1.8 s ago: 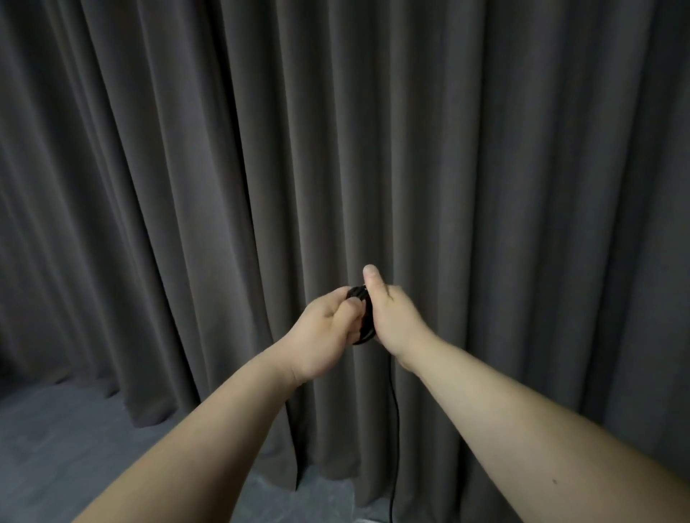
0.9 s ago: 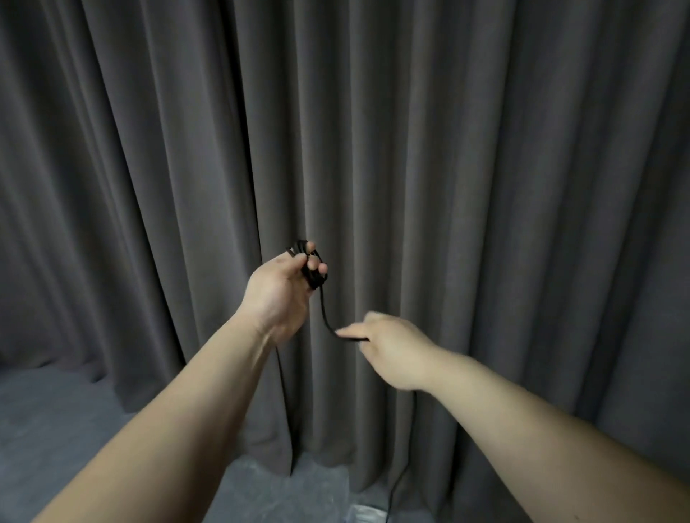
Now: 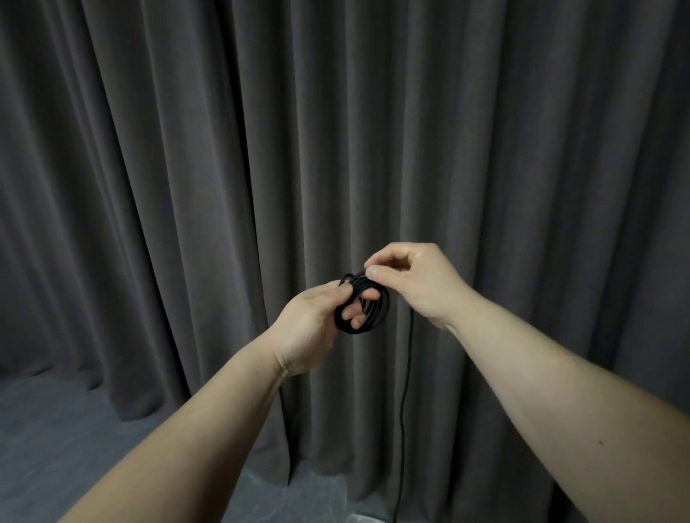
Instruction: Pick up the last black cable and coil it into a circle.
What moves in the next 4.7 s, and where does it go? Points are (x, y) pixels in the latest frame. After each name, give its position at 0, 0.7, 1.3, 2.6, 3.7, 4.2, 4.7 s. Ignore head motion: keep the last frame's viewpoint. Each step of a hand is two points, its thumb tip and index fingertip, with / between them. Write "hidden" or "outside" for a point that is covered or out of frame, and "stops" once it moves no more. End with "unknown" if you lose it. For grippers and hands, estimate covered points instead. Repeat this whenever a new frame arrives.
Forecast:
black cable: (363, 304) (384, 297) (380, 311) (370, 305) (330, 281) (357, 308) (357, 307)
left hand: (351, 283)/(378, 297) (383, 278)/(401, 288) (367, 290)/(389, 300) (376, 300)/(376, 319) (327, 279)/(335, 293) (345, 281)/(336, 310) (349, 287)/(366, 277)
right hand: (364, 271)/(363, 268) (393, 240)/(396, 290) (384, 258)/(379, 306) (375, 254)/(364, 313) (326, 304)/(315, 300) (358, 275)/(344, 277) (357, 273)/(353, 300)

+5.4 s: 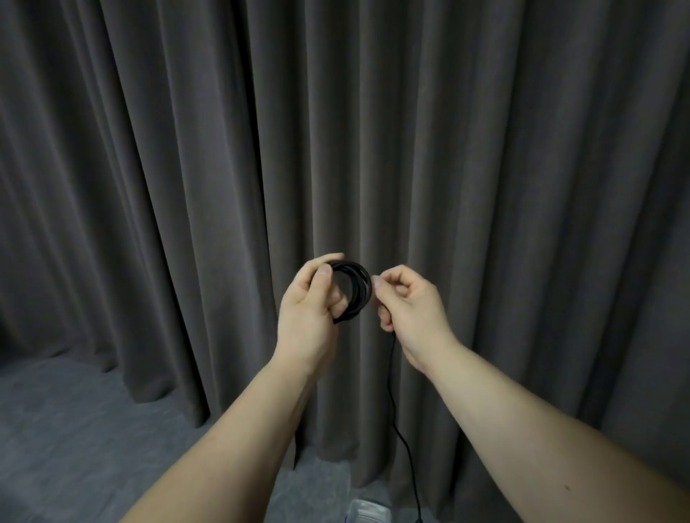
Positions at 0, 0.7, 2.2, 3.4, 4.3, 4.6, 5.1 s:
black cable: (351, 291) (339, 288) (359, 305) (308, 271) (362, 313) (357, 301) (364, 301)
left hand: (327, 266)/(343, 259) (323, 270)/(343, 262) (333, 277)/(355, 273) (281, 252)/(293, 238) (347, 284)/(366, 277) (334, 273)/(353, 265) (362, 277)/(373, 266)
right hand: (372, 279)/(379, 289) (334, 295)/(320, 293) (372, 275)/(362, 276) (378, 324)/(371, 319) (348, 276)/(368, 277) (376, 273)/(367, 289) (371, 278)/(364, 286)

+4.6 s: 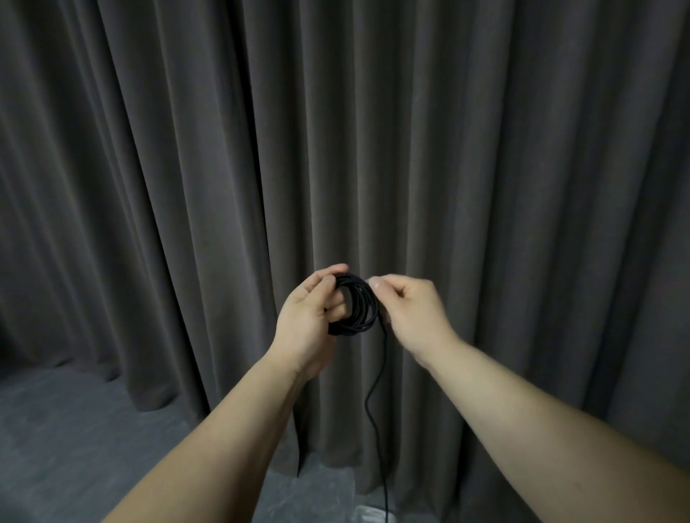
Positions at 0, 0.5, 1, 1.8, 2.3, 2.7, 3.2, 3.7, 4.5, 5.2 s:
black cable: (354, 305) (360, 306) (361, 307) (360, 299) (353, 309) (359, 300) (296, 269) (314, 291) (351, 310) (353, 302)
left hand: (331, 278)/(349, 270) (358, 283)/(368, 272) (352, 281)/(368, 275) (347, 281)/(361, 265) (345, 288)/(362, 273) (353, 275)/(368, 258) (274, 257)/(281, 239) (301, 270)/(313, 256) (345, 282)/(355, 271) (340, 277)/(352, 266)
right hand: (372, 277)/(363, 294) (366, 283)/(360, 291) (371, 296)/(355, 279) (368, 278)/(372, 288) (352, 289)/(348, 299) (367, 273)/(355, 289) (364, 319)/(367, 321) (321, 294)/(303, 295) (348, 270)/(372, 277) (360, 282)/(360, 296)

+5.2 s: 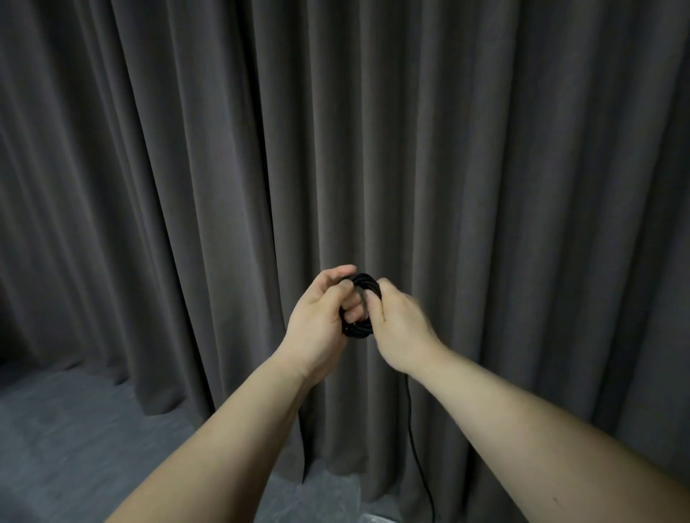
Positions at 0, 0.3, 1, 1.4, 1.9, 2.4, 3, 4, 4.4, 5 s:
black cable: (360, 306) (365, 300) (314, 288) (316, 288) (350, 316) (362, 329) (355, 302) (319, 275) (326, 295) (358, 326)
left hand: (347, 282)/(359, 271) (363, 289)/(366, 266) (293, 278)/(297, 260) (299, 277)/(311, 261) (339, 277)/(360, 283) (359, 295)/(374, 294) (335, 275)/(357, 264) (293, 257)/(305, 242) (311, 274)/(326, 265) (359, 304)/(370, 296)
right hand: (367, 287)/(367, 301) (374, 282)/(370, 295) (371, 340)/(370, 328) (335, 319)/(315, 320) (332, 307)/(363, 296) (351, 290)/(374, 290) (369, 279)/(362, 260) (386, 306)/(380, 306) (334, 311)/(319, 307) (355, 296)/(372, 292)

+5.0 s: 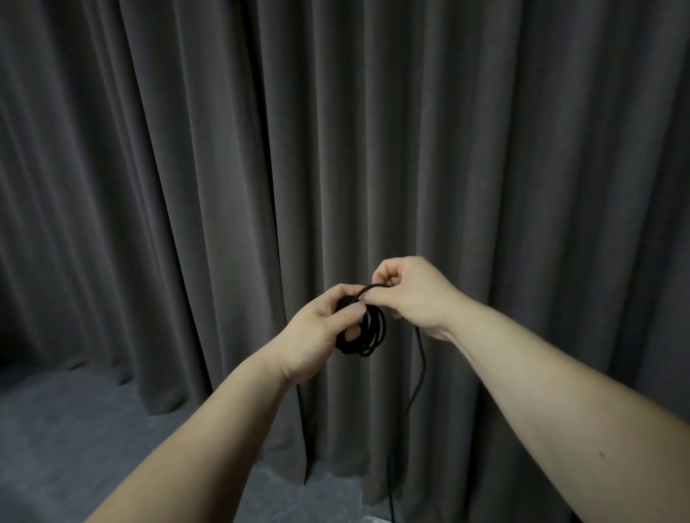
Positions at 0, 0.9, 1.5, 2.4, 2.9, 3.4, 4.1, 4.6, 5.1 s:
black cable: (361, 327) (359, 302) (372, 304) (338, 296) (367, 316) (366, 302) (367, 305) (361, 307) (349, 295)
left hand: (362, 304)/(373, 297) (344, 271)/(363, 265) (365, 279)/(381, 264) (329, 273)/(340, 262) (346, 275)/(370, 278) (353, 271)/(363, 267) (351, 273)/(363, 270) (343, 269)/(359, 271) (320, 265)/(325, 269)
right hand: (358, 297)/(375, 293) (370, 273)/(371, 298) (382, 271)/(367, 298) (342, 305)/(327, 308) (344, 294)/(392, 285) (383, 268)/(369, 292) (344, 344)/(363, 253) (347, 325)/(360, 266) (366, 309)/(374, 288)

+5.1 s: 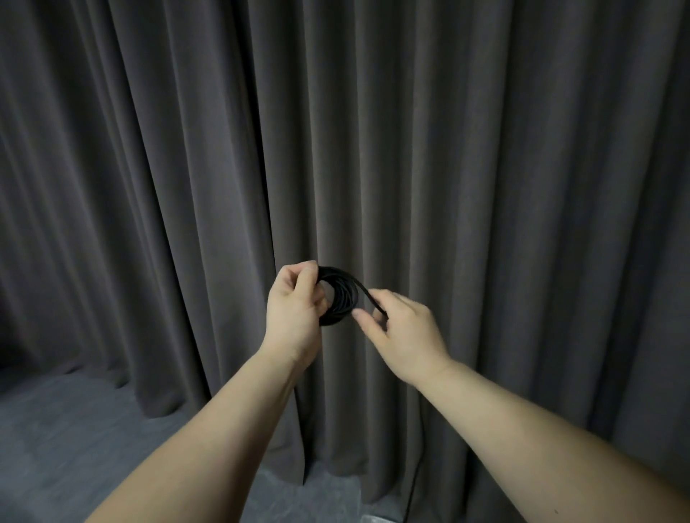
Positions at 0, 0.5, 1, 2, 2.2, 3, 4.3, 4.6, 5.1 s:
black cable: (339, 295) (317, 292) (309, 293) (352, 323) (356, 314) (368, 309) (349, 327) (339, 332) (354, 331)
left hand: (310, 265)/(315, 269) (289, 265)/(294, 270) (285, 264)/(290, 264) (350, 291)/(349, 295) (345, 283)/(351, 286) (370, 285)/(373, 274) (331, 289)/(352, 295) (316, 284)/(334, 301) (361, 308)/(355, 305)
right hand: (356, 309)/(364, 288) (355, 312)/(355, 316) (342, 329)/(330, 327) (347, 295)/(360, 296) (373, 275)/(356, 296) (380, 276)/(380, 306) (325, 314)/(362, 304) (361, 325)/(362, 321) (372, 286)/(371, 288)

